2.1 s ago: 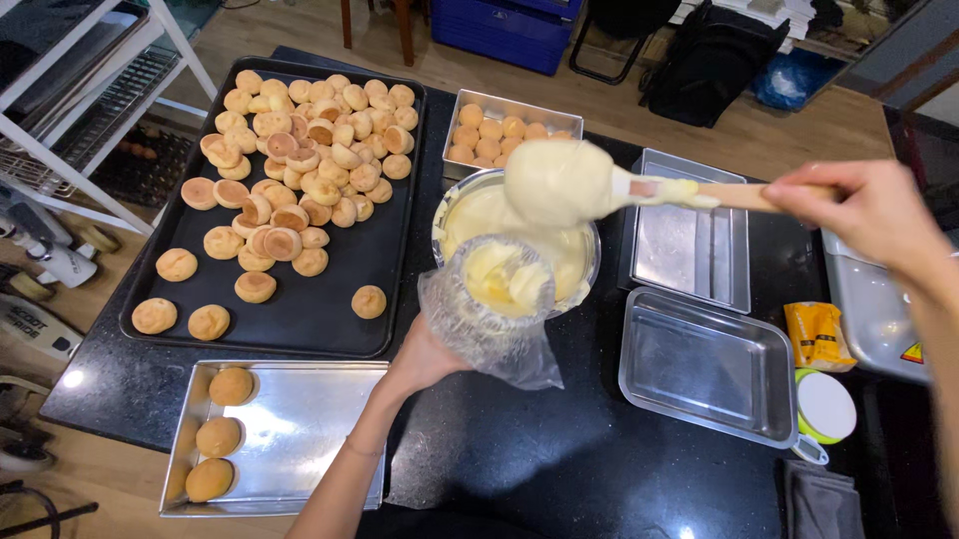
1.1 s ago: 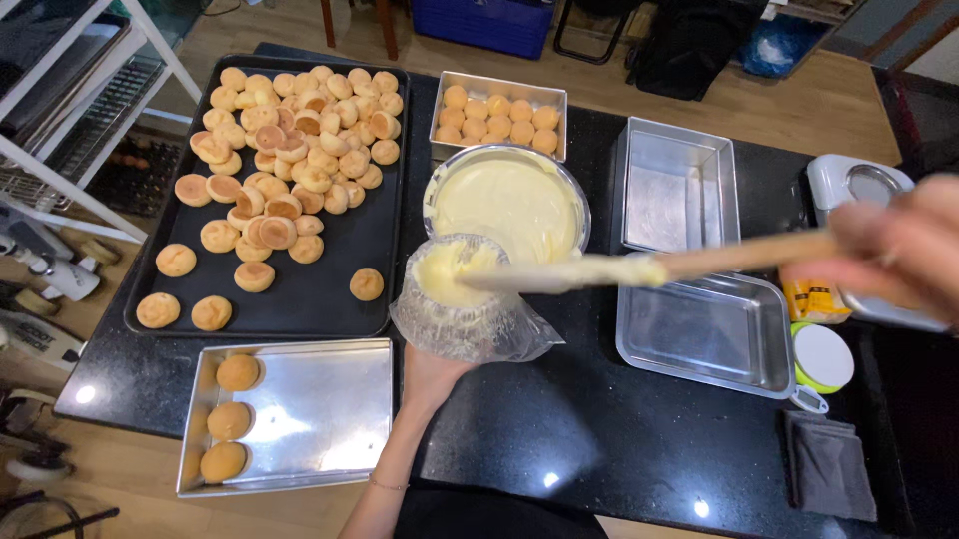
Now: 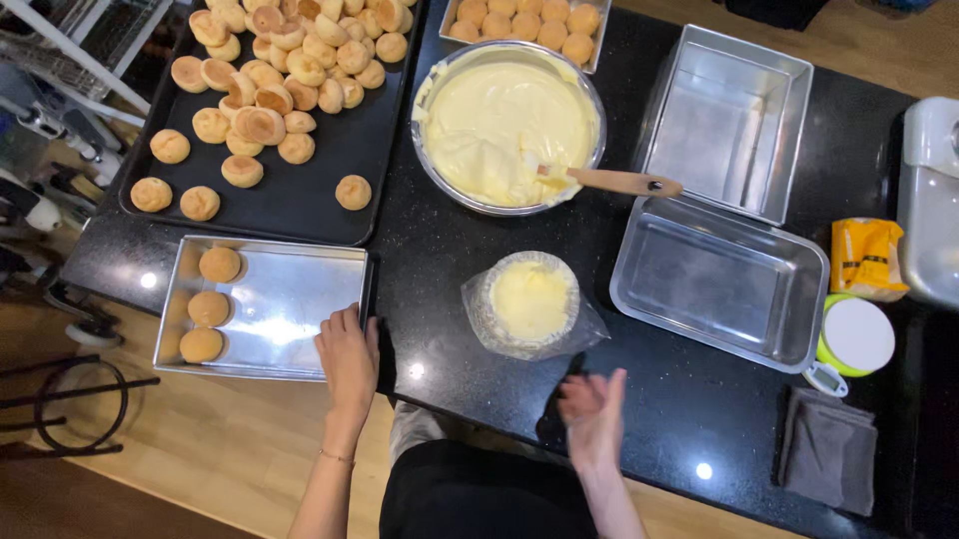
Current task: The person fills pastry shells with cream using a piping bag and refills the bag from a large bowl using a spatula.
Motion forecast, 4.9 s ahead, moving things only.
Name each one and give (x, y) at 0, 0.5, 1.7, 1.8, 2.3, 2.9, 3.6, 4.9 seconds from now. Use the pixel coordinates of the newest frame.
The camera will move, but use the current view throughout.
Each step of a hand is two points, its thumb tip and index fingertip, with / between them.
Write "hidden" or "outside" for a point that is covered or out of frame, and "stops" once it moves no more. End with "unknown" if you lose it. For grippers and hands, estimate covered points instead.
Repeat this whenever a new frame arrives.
plastic piping bag: (530, 304) (518, 307) (613, 355) (610, 356) (616, 349) (658, 283) outside (501, 48)
clear glass cup: (530, 304) (530, 304) (611, 354) (604, 314) stops
shallow rectangular metal tray: (264, 308) (337, 311) (443, 300) stops
left hand: (371, 324)/(355, 307) (442, 330)/(436, 306) (525, 347)/(531, 333) (526, 362)/(549, 360) (533, 327)/(562, 324) (533, 204)/(524, 216) outside outside
right hand: (625, 369)/(589, 370) (602, 331)/(593, 333) (693, 390)/(672, 366) (685, 387)/(658, 368) (686, 384)/(664, 344) (891, 278)/(788, 251) (685, 16)/outside outside

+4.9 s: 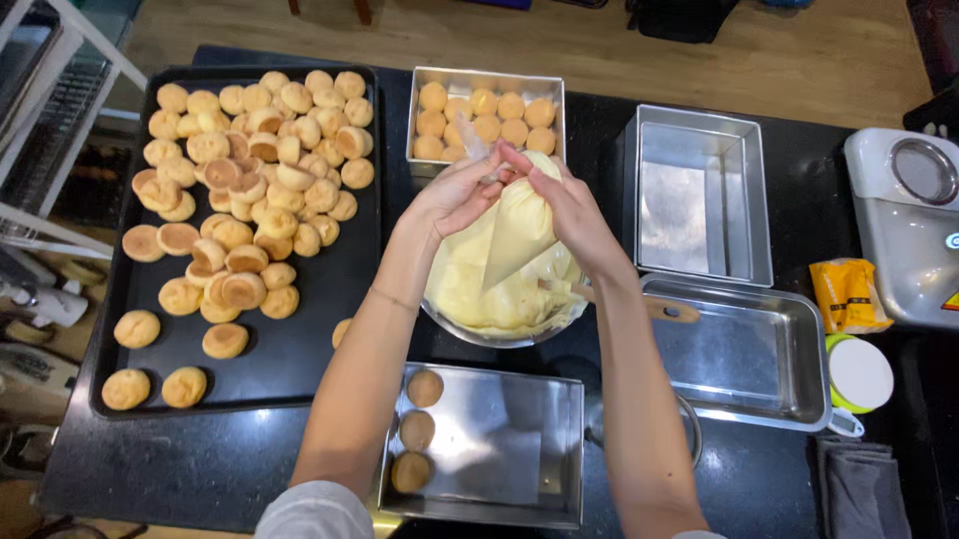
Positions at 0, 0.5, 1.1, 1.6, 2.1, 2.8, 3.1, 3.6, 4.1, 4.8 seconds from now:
plastic piping bag: (518, 222) (529, 235) (551, 233) (575, 316) (556, 397) (608, 410) (471, 390) (353, 467) (445, 418) (451, 403)
round pastry shell: (243, 289) (243, 289) (243, 289) (243, 289) (243, 289) (235, 290) (224, 337) (255, 398) stops
round pastry shell: (277, 275) (277, 275) (277, 275) (277, 275) (277, 275) (277, 275) (277, 275) (277, 275) (277, 275) (274, 319)
left hand: (502, 146)/(516, 158) (525, 248)/(524, 228) (561, 273)/(542, 215) (456, 327)/(419, 288) (350, 439)/(350, 418) (249, 315)/(236, 276) (220, 359)/(198, 326) (205, 412)/(271, 384) (265, 369)/(256, 358) (254, 319)/(241, 286)
right hand: (532, 176)/(505, 156) (513, 229)/(521, 204) (550, 206)/(551, 203) (618, 297)/(601, 288) (594, 422)/(604, 395) (640, 426)/(625, 388) (525, 387)/(501, 364) (448, 498)/(405, 481) (482, 390)/(467, 381) (507, 387)/(493, 387)

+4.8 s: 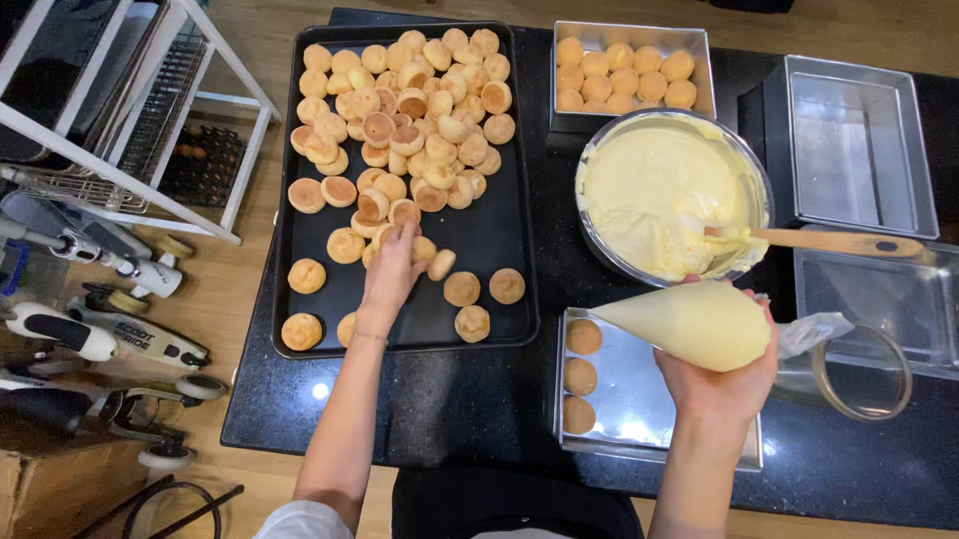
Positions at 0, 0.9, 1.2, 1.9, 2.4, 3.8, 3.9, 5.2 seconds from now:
plastic piping bag: (695, 322) (698, 368) (701, 389) (698, 378) (696, 370) (663, 339) (663, 336) (834, 369)
round pastry shell: (421, 250) (503, 329) (520, 337) (528, 341) (525, 337) (522, 335) (523, 332) (635, 348)
left hand: (425, 263)/(417, 231) (490, 332)/(515, 313) (504, 345)/(521, 314) (507, 339)/(533, 306) (494, 336)/(526, 304) (481, 315)/(525, 291) (483, 314)/(527, 291) (621, 354)/(640, 340)
right hand: (767, 300)/(758, 299) (878, 384)/(805, 372) (903, 448)/(771, 422) (906, 387)/(783, 420) (882, 367)/(777, 406) (822, 324)/(731, 344) (824, 327)/(732, 341) outside/(938, 383)

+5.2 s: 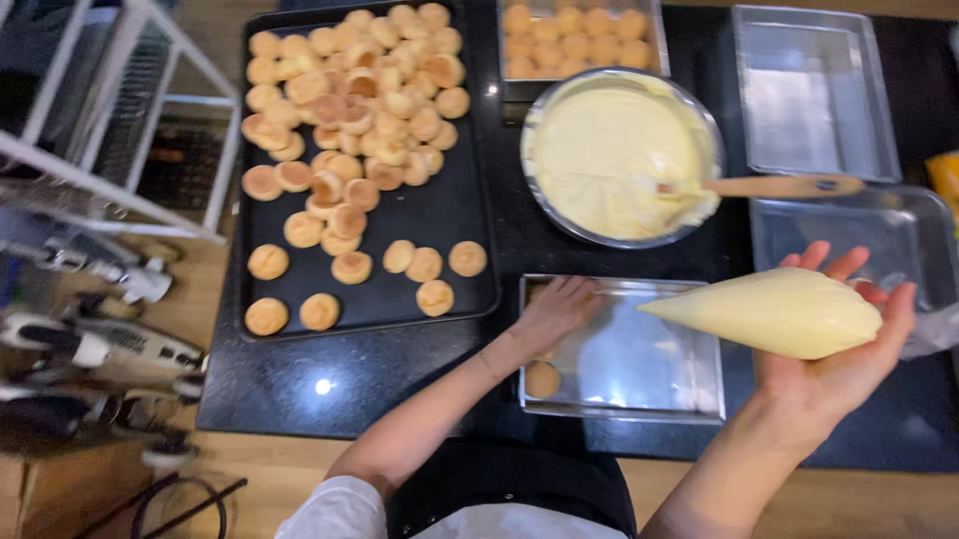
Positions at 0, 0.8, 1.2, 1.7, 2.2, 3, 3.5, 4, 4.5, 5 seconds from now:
plastic piping bag: (776, 311) (642, 272) (625, 290) (625, 335) (620, 338) (617, 328) (626, 317) (605, 335) (618, 318) (636, 310)
round pastry shell: (327, 187) (312, 178) (400, 240) (455, 277) (465, 283) (469, 278) (473, 275) (464, 289) (468, 279) (491, 273)
left hand: (580, 312)/(597, 298) (347, 193)/(320, 155) (374, 246)/(410, 231) (424, 285)/(465, 264) (438, 292)/(472, 267) (433, 287)/(480, 263) (434, 280)/(483, 255) (420, 272)/(470, 250) (425, 272)/(471, 239) (448, 253)/(501, 242)
right hand: (910, 299)/(872, 317) (751, 230)/(722, 253) (797, 310)/(713, 314) (837, 404)/(718, 375) (838, 387)/(699, 386) (841, 349)/(706, 367) (832, 355)/(707, 353) (821, 378)/(685, 385) (806, 353)/(693, 344) (826, 335)/(720, 319)

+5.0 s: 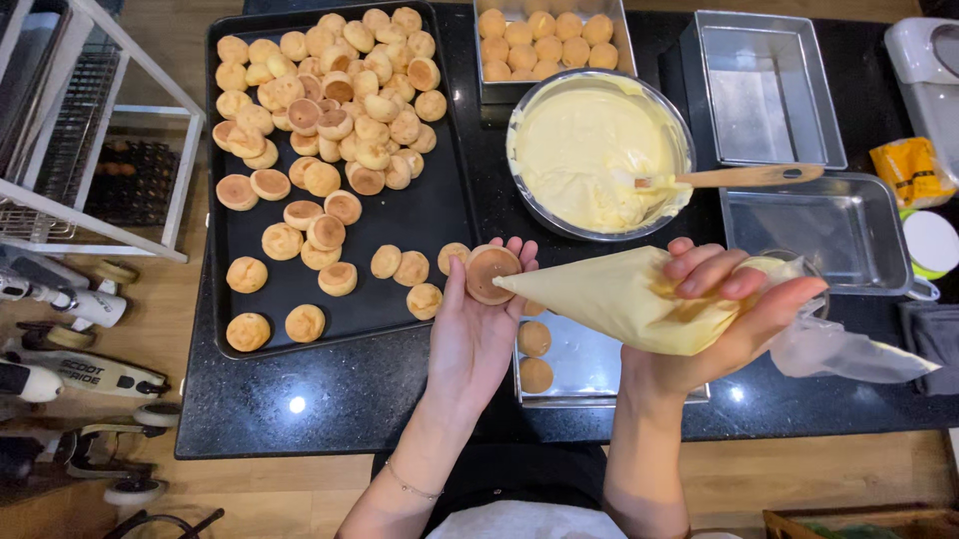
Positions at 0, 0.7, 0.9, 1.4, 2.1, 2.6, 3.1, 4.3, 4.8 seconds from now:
plastic piping bag: (637, 299) (780, 318) (777, 311) (758, 288) (762, 305) (696, 278) (654, 269) (596, 316) (597, 319)
round pastry shell: (491, 274) (495, 171) (497, 172) (519, 170) (575, 327) (557, 330) stops
round pastry shell: (325, 232) (325, 232) (325, 232) (325, 232) (325, 232) (325, 232) (353, 247) (463, 295) (463, 301)
left hand: (448, 257)/(499, 243) (474, 171)/(486, 159) (480, 170)/(481, 155) (533, 186)/(515, 152) (575, 341)/(591, 322) (412, 248)/(408, 233) (369, 254)/(352, 238) (445, 304)/(459, 290) (439, 307)/(461, 287)
right hand: (818, 309)/(719, 302) outside/(898, 338) outside/(893, 326) (946, 296)/(874, 296) (927, 311)/(876, 319) (808, 254)/(775, 250) (772, 233)/(734, 238) (803, 348)/(698, 318) (811, 326)/(693, 337)

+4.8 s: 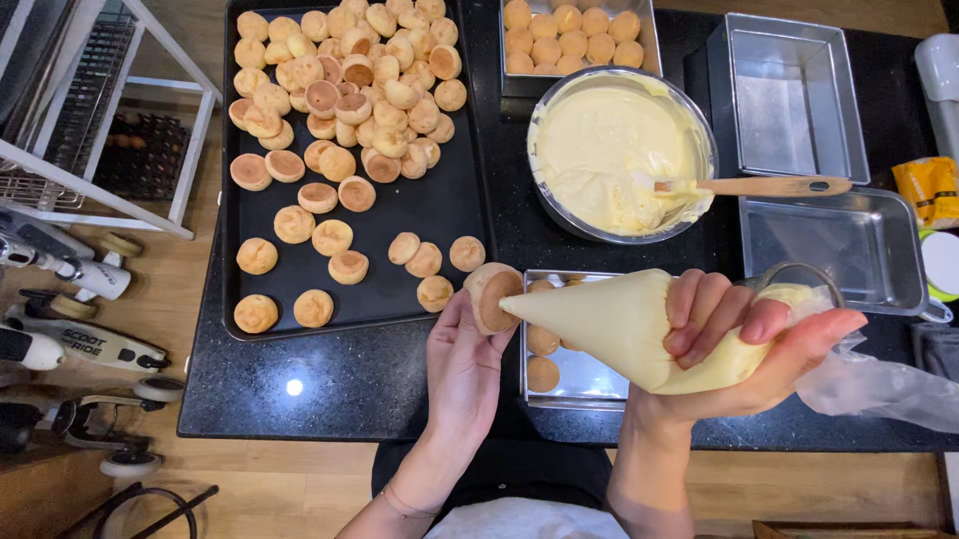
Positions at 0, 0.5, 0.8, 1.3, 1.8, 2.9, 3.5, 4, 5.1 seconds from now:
plastic piping bag: (632, 325) (632, 322) (638, 320) (640, 317) (627, 316) (752, 333) (817, 346) (610, 267) (437, 108)
round pastry shell: (493, 298) (496, 295) (498, 293) (502, 290) (501, 295) (497, 269) (579, 365) (573, 387) (573, 387)
left hand: (468, 303)/(490, 283) (460, 299)/(490, 281) (458, 298)/(490, 278) (461, 297)/(494, 278) (460, 275)/(499, 256) (467, 253)/(511, 247) (586, 369)/(591, 357) (558, 142)/(690, 200) outside
right hand: (857, 345)/(738, 350) (859, 339)/(739, 346) (863, 336)/(743, 342) (867, 333)/(750, 339) (829, 328)/(715, 328) outside/(890, 338) outside (614, 277)/(578, 277) outside/(353, 40)

